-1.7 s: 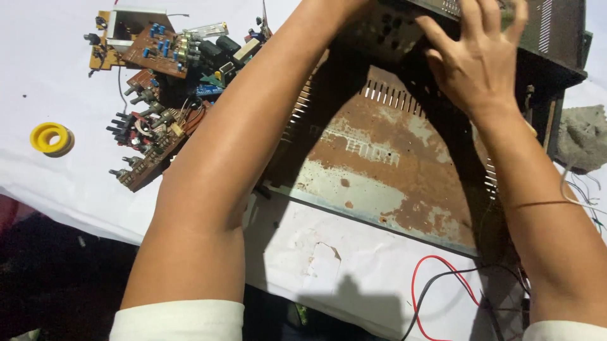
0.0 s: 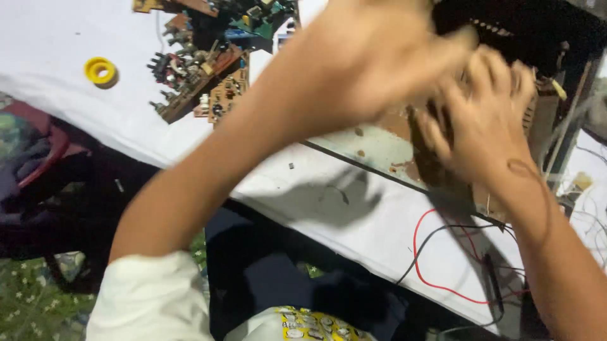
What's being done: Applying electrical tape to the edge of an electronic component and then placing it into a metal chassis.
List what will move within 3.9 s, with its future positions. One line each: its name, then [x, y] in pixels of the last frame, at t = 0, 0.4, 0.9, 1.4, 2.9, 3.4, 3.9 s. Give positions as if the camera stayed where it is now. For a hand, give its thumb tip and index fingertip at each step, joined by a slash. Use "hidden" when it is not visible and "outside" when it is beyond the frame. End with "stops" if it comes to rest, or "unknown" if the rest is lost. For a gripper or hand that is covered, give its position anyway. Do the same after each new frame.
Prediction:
small round magnifying glass with black frame: hidden [251, 138] [251, 138] [259, 144] outside hidden hidden
left hand: [416, 105]/[423, 95] [204, 235]/[201, 248] [254, 223]/[212, 214] [248, 222]/[207, 207] stops
right hand: [423, 121]/[432, 69] [365, 325]/[352, 284] [258, 197]/[261, 160] [257, 158]/[258, 134] outside unknown

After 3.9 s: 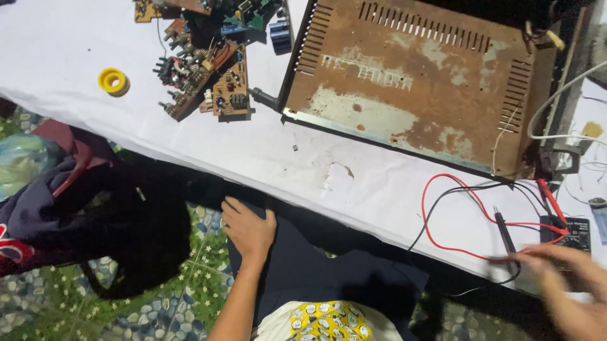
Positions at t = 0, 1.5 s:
right hand: [502, 261]/[499, 243] [249, 28]/outside

